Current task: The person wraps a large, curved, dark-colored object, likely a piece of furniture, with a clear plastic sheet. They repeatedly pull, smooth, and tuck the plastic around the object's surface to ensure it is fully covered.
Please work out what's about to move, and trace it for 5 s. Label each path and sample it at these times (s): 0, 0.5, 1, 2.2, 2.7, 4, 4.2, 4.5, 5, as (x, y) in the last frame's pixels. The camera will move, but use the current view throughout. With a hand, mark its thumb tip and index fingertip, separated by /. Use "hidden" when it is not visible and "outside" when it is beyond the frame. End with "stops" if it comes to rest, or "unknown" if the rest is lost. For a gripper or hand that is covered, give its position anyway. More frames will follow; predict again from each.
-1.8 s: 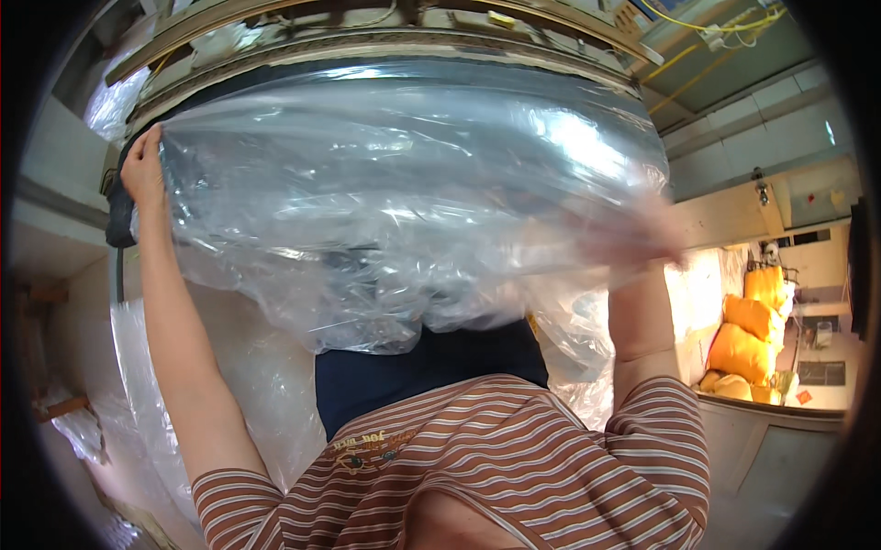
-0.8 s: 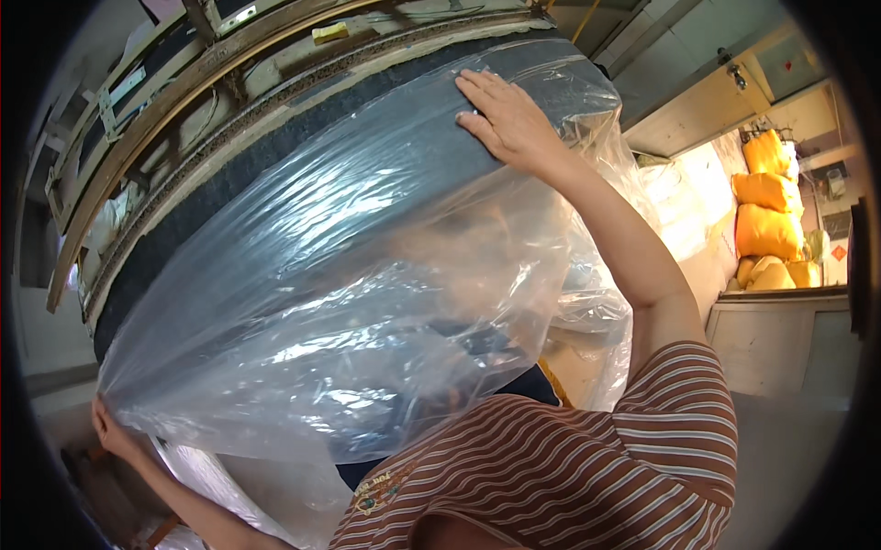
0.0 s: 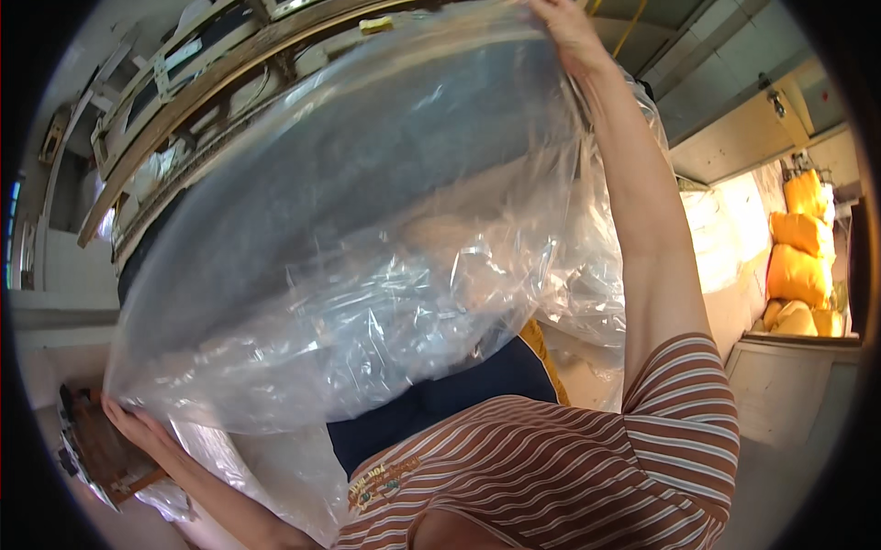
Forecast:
large clear plastic sheet: (372, 241) (363, 215) (355, 211) (450, 262) (508, 244) (475, 217) (461, 211) (454, 199) (385, 235)
left hand: (108, 395)/(107, 385) (118, 244)/(121, 242) (110, 260)/(118, 260) (124, 381)/(118, 374) (486, 118)/(492, 96) (117, 349)/(115, 351) (109, 355)/(107, 359) (112, 335)/(107, 340) (109, 315)/(105, 317)
right hand: (530, 6)/(527, 3) (528, 19)/(533, 23) (539, 13)/(551, 20) (480, 122)/(473, 108) (520, 144)/(493, 133) (613, 59)/(622, 50) (597, 77)/(605, 49) (603, 47)/(615, 28) (599, 49)/(604, 53)

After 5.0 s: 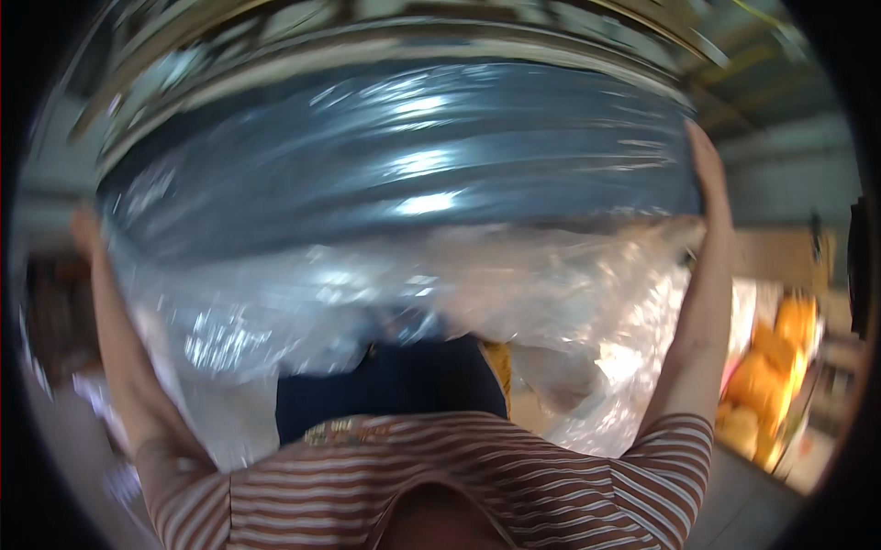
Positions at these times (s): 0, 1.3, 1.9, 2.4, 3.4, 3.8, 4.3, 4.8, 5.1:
large clear plastic sheet: (406, 227) (354, 231) (447, 340) (427, 251) (420, 256) (417, 274) (343, 256) (367, 207) (362, 207)
left hand: (127, 202)/(122, 203) (152, 169)/(155, 169) (153, 161)/(157, 159) (137, 210)/(135, 208) (116, 226)/(117, 226) (99, 307)/(102, 299) (125, 199)/(129, 196) (163, 132)/(163, 136) (158, 139)/(161, 145)
right hand: (692, 121)/(695, 126) (497, 330)/(508, 297) unknown

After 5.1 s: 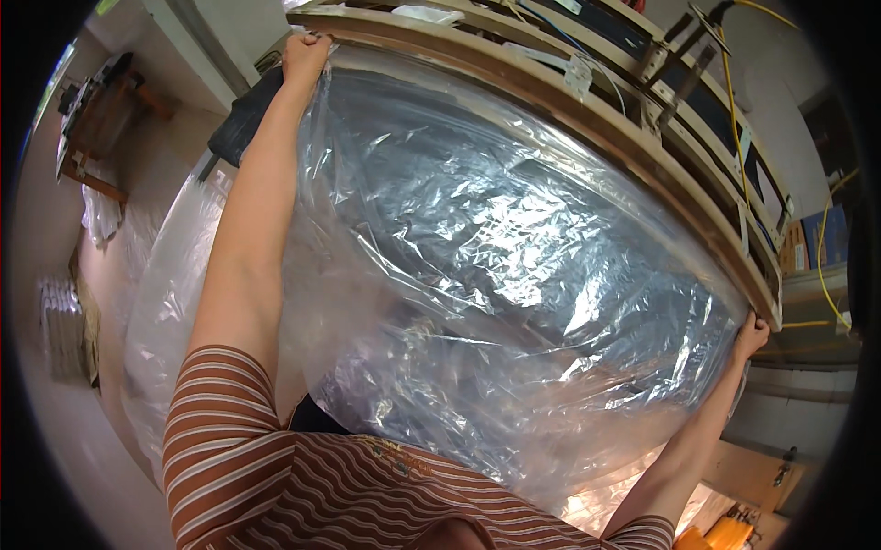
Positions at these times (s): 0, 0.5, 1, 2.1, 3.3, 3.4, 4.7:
large clear plastic sheet: (502, 282) (492, 297) (440, 293) (579, 420) (553, 383) (549, 380) (500, 281)
left hand: (323, 37)/(320, 45) (309, 44)/(315, 45) (198, 61)/(181, 53) (516, 190)/(512, 188) (244, 243)/(237, 241) (239, 252)/(232, 250) (365, 42)/(362, 38)
right hand: (755, 311)/(757, 320) (779, 331)/(766, 315) (595, 491)/(606, 476) (659, 465)/(655, 460) (701, 305)/(702, 306) (697, 303)/(699, 303) (710, 253)/(711, 256)

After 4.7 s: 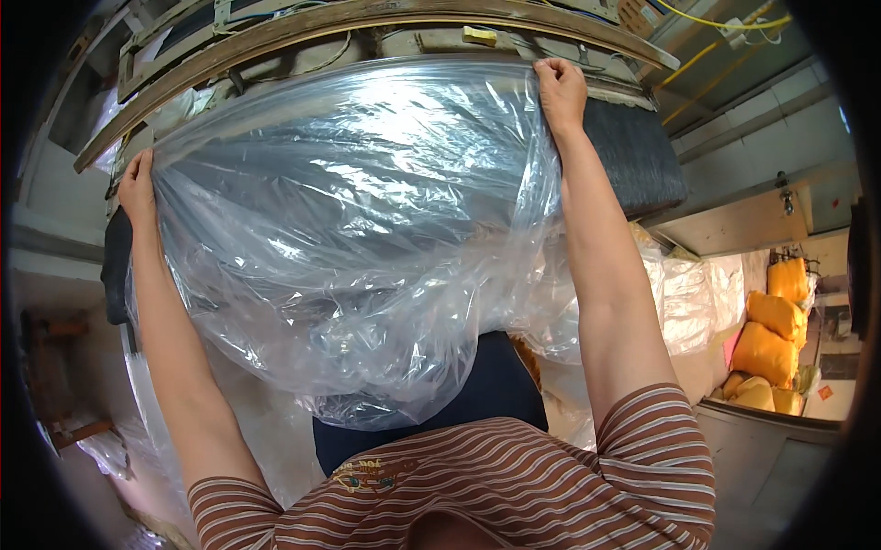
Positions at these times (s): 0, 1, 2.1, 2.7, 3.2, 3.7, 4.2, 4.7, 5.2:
large clear plastic sheet: (365, 234) (363, 233) (472, 369) (408, 409) (375, 417) (360, 473) (472, 351) (464, 248) (391, 263)
left hand: (147, 152)/(145, 149) (102, 209)/(110, 205) (494, 296)/(489, 285) (403, 366)/(407, 359) (395, 408)/(385, 403) (202, 549)/(179, 514) (144, 235)/(143, 231) (85, 306)/(81, 304) (92, 243)/(96, 247)
right hand: (538, 65)/(544, 67) (547, 97)/(548, 102) (522, 326)/(499, 326) (481, 415)/(500, 326) (413, 414)/(401, 402) (526, 253)/(507, 254) (818, 244)/(817, 232) (655, 139)/(661, 124) (653, 90)/(657, 93)

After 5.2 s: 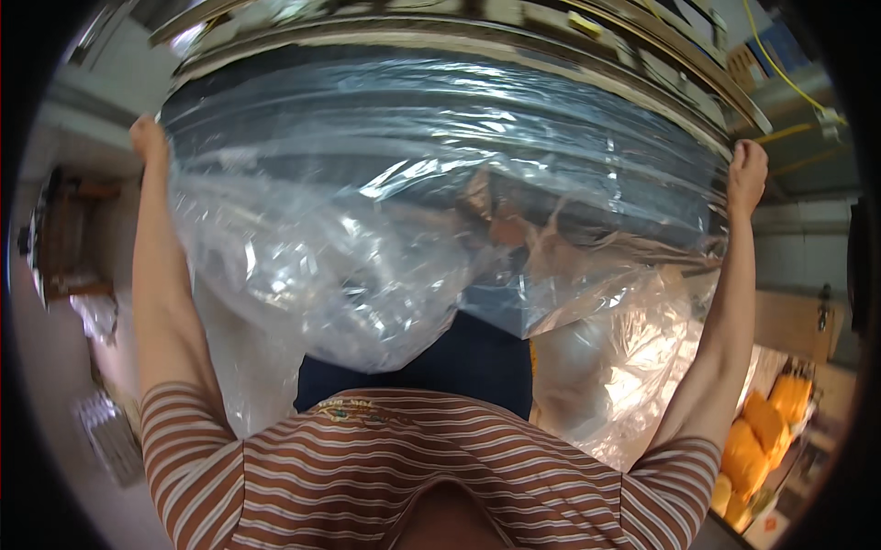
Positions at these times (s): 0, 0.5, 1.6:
large clear plastic sheet: (427, 213) (361, 225) (441, 231)
left hand: (140, 119)/(143, 124) (144, 111)/(147, 113) (150, 105)/(155, 105)
right hand: (736, 141)/(739, 147) (404, 319)/(399, 294) (517, 374)/(484, 352)

